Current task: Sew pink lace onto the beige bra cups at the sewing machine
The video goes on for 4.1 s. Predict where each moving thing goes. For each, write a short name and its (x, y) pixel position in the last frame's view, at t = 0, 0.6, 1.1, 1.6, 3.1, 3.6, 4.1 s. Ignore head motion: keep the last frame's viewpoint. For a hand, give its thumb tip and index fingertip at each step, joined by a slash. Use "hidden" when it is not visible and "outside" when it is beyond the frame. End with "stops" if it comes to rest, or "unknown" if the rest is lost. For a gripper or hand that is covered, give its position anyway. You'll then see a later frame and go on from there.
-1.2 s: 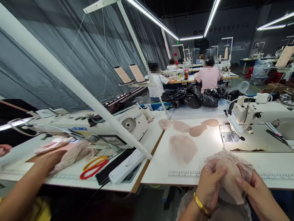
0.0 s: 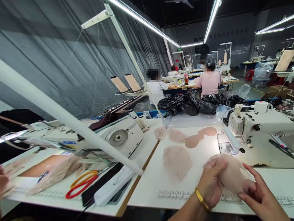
beige bra cup with pink lace: (231, 174) (235, 172) (238, 167) (237, 168) (229, 154) (228, 153) (228, 152)
left hand: (228, 162)/(230, 159) (226, 176)/(230, 177) (230, 178)/(237, 177) (230, 181)/(237, 178) (221, 155)/(225, 155) (221, 157)/(226, 155) (225, 177)/(226, 160)
right hand: (242, 186)/(244, 164) (240, 155)/(232, 162) (241, 155)/(235, 160) (241, 155)/(232, 156) (245, 150)/(244, 156) (239, 157)/(234, 152) (245, 151)/(236, 151)

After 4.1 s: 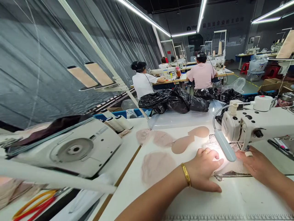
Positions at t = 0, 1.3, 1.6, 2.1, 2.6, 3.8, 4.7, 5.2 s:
beige bra cup with pink lace: (223, 158) (223, 156) (223, 157) (222, 155) (221, 153) (216, 149) (215, 141) (215, 141)
sheer pink lace piece: (158, 168) (158, 168) (158, 168) (158, 168) (158, 168) (158, 168) (158, 168) (194, 208)
left hand: (220, 192)/(221, 168) (213, 163)/(223, 162) (214, 162)/(223, 161) (214, 159)/(221, 161) (215, 162)/(224, 162) (224, 173)/(221, 173) (222, 191)/(221, 177) (184, 193)/(180, 173)
right hand: (243, 157)/(233, 156) (236, 158)/(230, 157) (236, 158)/(229, 153) (240, 156)/(237, 156) (240, 156)/(237, 155) (238, 168)/(234, 173) unknown

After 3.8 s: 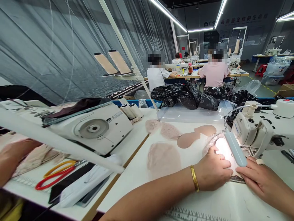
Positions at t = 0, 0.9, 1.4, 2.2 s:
beige bra cup with pink lace: (223, 150) (222, 142) stops
sheer pink lace piece: (164, 160) (164, 160) (195, 204) (199, 190)
left hand: (228, 176)/(225, 176) (224, 194)/(224, 179) (186, 188)/(183, 167) (190, 149)/(191, 139)

